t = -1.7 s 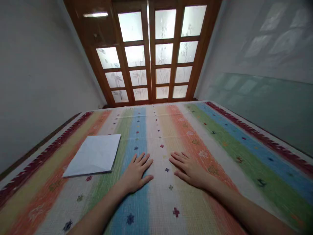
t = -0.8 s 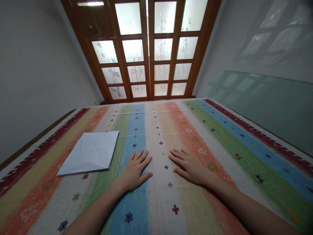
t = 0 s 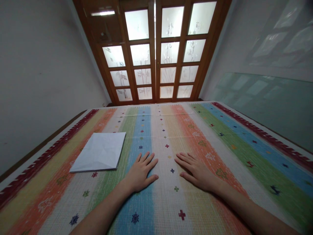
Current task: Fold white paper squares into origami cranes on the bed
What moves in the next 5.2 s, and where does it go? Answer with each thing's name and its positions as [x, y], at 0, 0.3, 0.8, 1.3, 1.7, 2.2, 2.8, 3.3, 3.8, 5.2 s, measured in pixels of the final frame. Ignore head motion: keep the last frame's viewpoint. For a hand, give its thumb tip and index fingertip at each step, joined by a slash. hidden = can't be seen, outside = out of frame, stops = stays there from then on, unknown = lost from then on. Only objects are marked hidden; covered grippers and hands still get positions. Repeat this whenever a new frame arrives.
white paper square for origami: [100, 151] [100, 151] [100, 151] [100, 151] [99, 149] [102, 147] [149, 153] [152, 150] [168, 153] [165, 155]
spare white paper square: hidden hidden hidden hidden hidden hidden [133, 154] [133, 146] [115, 145] [106, 146]

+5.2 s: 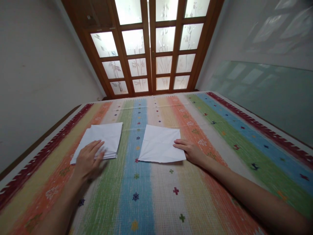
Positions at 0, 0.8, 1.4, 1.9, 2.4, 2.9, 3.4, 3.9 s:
white paper square for origami: [161, 144] [160, 143] [159, 143] [157, 140] [162, 149] [163, 152] [161, 152] [161, 145]
left hand: [102, 152]/[105, 142] [145, 160]/[151, 151] [144, 152]/[147, 150] [142, 144]/[141, 148] [145, 148]/[141, 135] [157, 185]/[160, 156] [152, 168]/[157, 152] [147, 152]/[145, 140]
right hand: [179, 150]/[172, 147] [176, 149]/[168, 147] [175, 150]/[169, 148] [176, 141]/[175, 145] [177, 140]/[181, 129] [182, 150]/[173, 146] [177, 154]/[171, 150] [176, 146]/[177, 147]

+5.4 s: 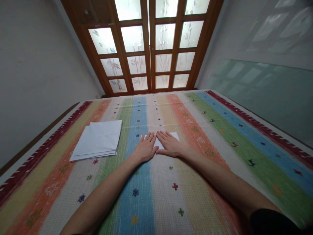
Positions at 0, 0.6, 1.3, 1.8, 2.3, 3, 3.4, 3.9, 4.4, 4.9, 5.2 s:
white paper square for origami: [159, 142] [159, 142] [158, 142] [157, 142] [159, 142] [160, 140] [150, 138] [146, 138] stops
left hand: [158, 146]/[156, 136] [156, 150]/[151, 136] [153, 150]/[148, 137] [152, 150]/[147, 137] [151, 151]/[146, 136] [153, 152]/[153, 143] [155, 153]/[154, 147] [150, 150]/[149, 151] [147, 147]/[152, 143] [149, 150]/[150, 148] [147, 149]/[151, 145]
right hand: [154, 154]/[155, 135] [169, 149]/[167, 135] [156, 152]/[153, 131] [161, 152]/[157, 138] [176, 152]/[171, 141] [175, 151]/[172, 152] [161, 153]/[158, 153] [162, 147]/[159, 147] [163, 141]/[160, 140] [163, 145]/[162, 145] [162, 147]/[162, 131]

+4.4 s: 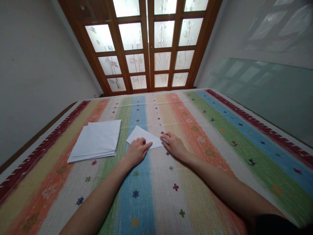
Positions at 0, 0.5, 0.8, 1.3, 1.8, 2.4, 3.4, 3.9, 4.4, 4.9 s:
white paper square for origami: [145, 138] [145, 138] [144, 138] [152, 136] [150, 141] [152, 142] [153, 142] [156, 141] [157, 141] [158, 143]
left hand: [147, 148]/[152, 143] [149, 150]/[150, 149] [147, 149]/[151, 145] [144, 137]/[137, 132] [142, 144]/[142, 136] [150, 148]/[153, 141] [156, 158]/[157, 145] [149, 145]/[154, 144] [155, 143]/[142, 127] [166, 160]/[154, 132]
right hand: [163, 141]/[160, 140] [164, 145]/[162, 145] [162, 148]/[162, 131] [163, 151]/[157, 147] [161, 149]/[157, 150] [162, 144]/[157, 141] [165, 147]/[163, 148] [171, 137]/[165, 135] [161, 144]/[160, 141] [160, 145]/[158, 135]

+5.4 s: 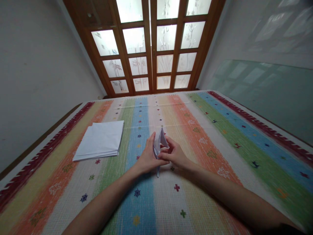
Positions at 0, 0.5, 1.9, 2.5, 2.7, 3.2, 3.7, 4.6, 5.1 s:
white paper square for origami: [160, 145] [159, 145] [161, 152] stops
right hand: [158, 156]/[157, 136] [160, 150]/[160, 134] [169, 146]/[162, 141] [170, 156]/[163, 149] [167, 155]/[165, 151] [160, 166]/[160, 145] [164, 177]/[160, 154] [164, 170]/[167, 144] [167, 171]/[165, 147]

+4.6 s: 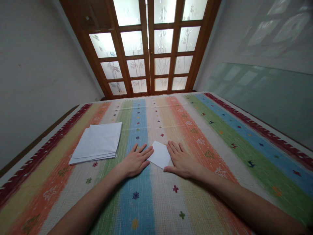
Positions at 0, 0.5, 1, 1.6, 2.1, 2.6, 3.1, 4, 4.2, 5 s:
white paper square for origami: [160, 155] [160, 155] [159, 154] [159, 153] [160, 145] stops
left hand: [150, 163]/[154, 151] [147, 176]/[150, 158] [150, 178]/[151, 158] [151, 175]/[150, 152] [161, 161]/[158, 134] [160, 157]/[157, 134] [160, 158]/[156, 134] [156, 149]/[155, 136] [158, 148]/[156, 136] [156, 157]/[160, 154]
right hand: [162, 171]/[165, 145] [166, 172]/[163, 148] [167, 160]/[165, 146] [168, 146]/[166, 136] [162, 135]/[160, 127] [171, 143]/[169, 142] [157, 160]/[152, 152] [162, 155]/[157, 147] [166, 155]/[163, 153] [167, 154]/[164, 154]

